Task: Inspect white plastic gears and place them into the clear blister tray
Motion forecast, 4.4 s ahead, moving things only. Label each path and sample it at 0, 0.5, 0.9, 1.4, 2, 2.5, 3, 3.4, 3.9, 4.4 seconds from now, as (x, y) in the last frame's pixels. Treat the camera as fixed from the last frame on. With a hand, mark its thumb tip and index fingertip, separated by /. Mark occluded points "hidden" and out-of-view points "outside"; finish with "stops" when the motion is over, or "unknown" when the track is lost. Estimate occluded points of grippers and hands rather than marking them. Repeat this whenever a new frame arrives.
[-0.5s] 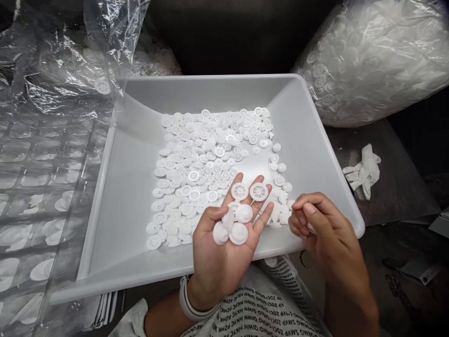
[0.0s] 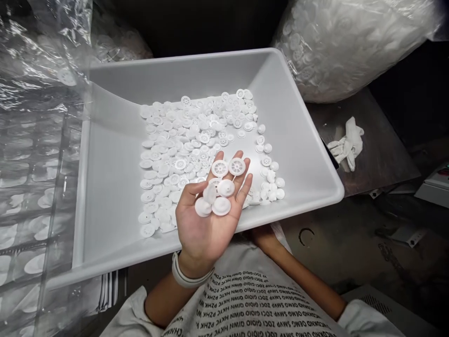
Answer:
handful of white plastic gears: (220, 187) (225, 189) (227, 191) (225, 193) (227, 194) (228, 194) (228, 195) (228, 195) (230, 196) (232, 198)
white plastic gear: hidden hidden (317, 245) (241, 193) (244, 194) (245, 194) (245, 193) (245, 193) (248, 194) (251, 196)
left hand: (211, 180)/(221, 154) (212, 181)/(224, 156) (218, 182)/(229, 156) (218, 184)/(231, 157) (223, 188)/(231, 157) (227, 193)/(231, 158) (227, 193)/(230, 157) (225, 188)/(230, 157) (219, 178)/(232, 155) (225, 183)/(234, 161)

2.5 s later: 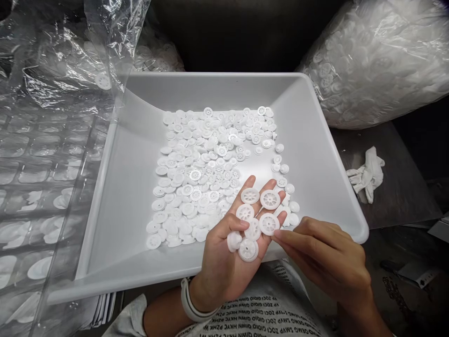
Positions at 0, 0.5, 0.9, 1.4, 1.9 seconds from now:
left hand: (252, 222)/(254, 179) (252, 222)/(253, 179) (249, 216)/(253, 179) (243, 203)/(257, 178) (249, 209)/(255, 182)
right hand: (286, 243)/(276, 238) (291, 242)/(289, 237) (283, 250)/(283, 239) (269, 250)/(257, 229) (271, 251)/(258, 230)

